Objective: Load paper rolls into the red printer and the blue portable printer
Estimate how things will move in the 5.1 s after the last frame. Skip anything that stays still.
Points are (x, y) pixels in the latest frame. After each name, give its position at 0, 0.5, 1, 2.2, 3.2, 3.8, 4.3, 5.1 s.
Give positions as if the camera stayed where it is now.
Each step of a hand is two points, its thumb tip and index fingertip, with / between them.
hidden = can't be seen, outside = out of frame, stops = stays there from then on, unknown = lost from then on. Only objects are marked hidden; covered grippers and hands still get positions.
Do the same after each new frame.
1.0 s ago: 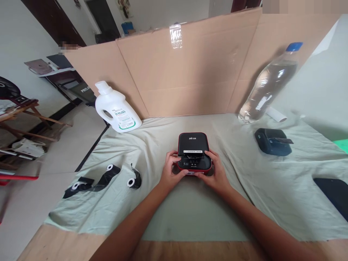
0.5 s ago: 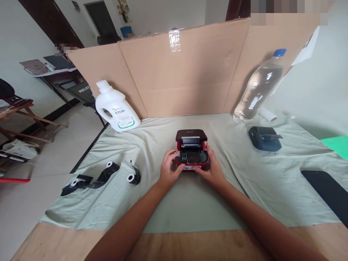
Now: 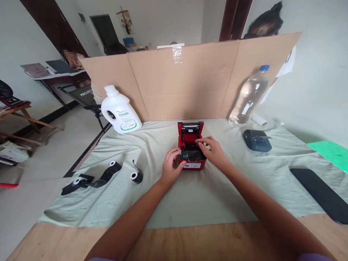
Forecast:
red printer with black lid: (191, 151) (189, 152) (186, 148) (184, 147) (189, 148) (199, 147) stops
black paper roll with white core: hidden (190, 142) (151, 134) (131, 148) (134, 146) stops
black paper roll with white core: (136, 176) (136, 176) (136, 176) (136, 176) (168, 146) (190, 137) (191, 145) (194, 152)
left hand: (184, 160)/(181, 152) (184, 160)/(182, 152) (185, 162)/(182, 152) (190, 164)/(181, 150) (185, 158)/(184, 152) (192, 137)/(190, 133) (196, 153)/(188, 141) (195, 156)/(191, 148)
right hand: (200, 143)/(194, 141) (192, 147)/(190, 145) (152, 137)/(154, 130) (128, 148)/(129, 137) (170, 149)/(172, 144) (196, 137)/(192, 135) (196, 140)/(192, 138) (201, 124)/(203, 120)

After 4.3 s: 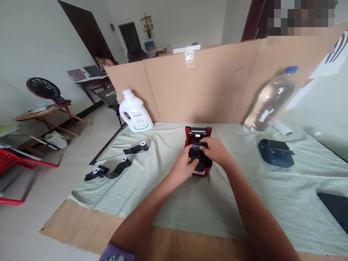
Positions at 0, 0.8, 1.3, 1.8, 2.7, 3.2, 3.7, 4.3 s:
black paper roll with white core: (144, 146) (144, 146) (144, 146) (144, 146) (144, 146) (144, 143) (143, 159) (123, 164)
black paper roll with white core: (197, 151) (199, 159) hidden hidden hidden hidden hidden hidden
left hand: (200, 160)/(193, 146) (198, 163)/(196, 154) (198, 173)/(205, 167) (187, 151)/(186, 142) (188, 153)/(187, 143) (150, 143)/(146, 138) (147, 158)/(142, 157) (138, 172)/(130, 163)
right hand: (202, 147)/(198, 144) (208, 131)/(211, 126) (209, 151)/(210, 138) (208, 151)/(209, 140) (208, 154)/(208, 140) (209, 153)/(209, 141) stops

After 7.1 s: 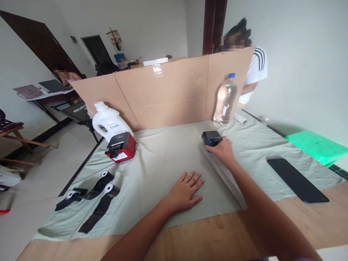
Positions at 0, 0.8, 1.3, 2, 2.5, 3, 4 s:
blue portable printer: (212, 139) (177, 154) stops
left hand: (202, 198)/(205, 180) (192, 194)/(194, 192) (170, 152)/(171, 148) (170, 154)/(173, 151) (170, 154)/(173, 151) (172, 150)/(172, 143) (177, 150)/(178, 147)
right hand: (206, 145)/(219, 139) (172, 166)/(185, 153) (177, 167)/(183, 147) (179, 165)/(184, 147) stops

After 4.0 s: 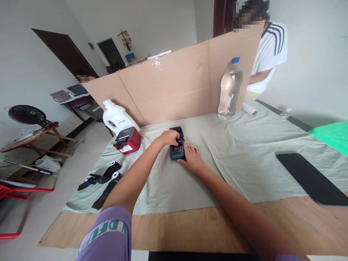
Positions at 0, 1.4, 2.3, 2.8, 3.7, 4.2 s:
black paper roll with white core: (115, 166) (115, 166) (109, 155) (175, 138) (176, 145) (175, 145)
thin black paper roll: (179, 140) (133, 174) stops
left hand: (176, 144)/(178, 141) (119, 177)/(116, 170) (117, 155)/(115, 151) (173, 142)/(170, 136) (177, 152)/(170, 147) (177, 153)/(170, 148)
right hand: (179, 159)/(183, 143) (179, 158)/(184, 143) (178, 158)/(183, 142) (175, 139)/(171, 136) (180, 142)/(179, 139) (177, 134)/(177, 128)

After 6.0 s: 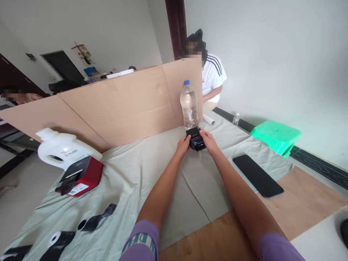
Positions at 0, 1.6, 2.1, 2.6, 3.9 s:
red printer with black lid: (82, 177) (80, 177) (104, 165) (147, 173) (148, 173)
blue portable printer: (196, 138) (206, 135) stops
right hand: (202, 129)/(200, 127) (83, 188)/(90, 165) (94, 185)/(101, 154) (148, 191)/(155, 161) unknown

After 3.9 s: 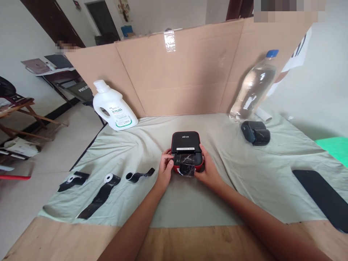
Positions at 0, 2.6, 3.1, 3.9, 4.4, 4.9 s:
red printer with black lid: (187, 152) (167, 153) (160, 155) (162, 158) (167, 157) (171, 157)
black paper roll with white core: hidden (107, 145) (115, 150) stops

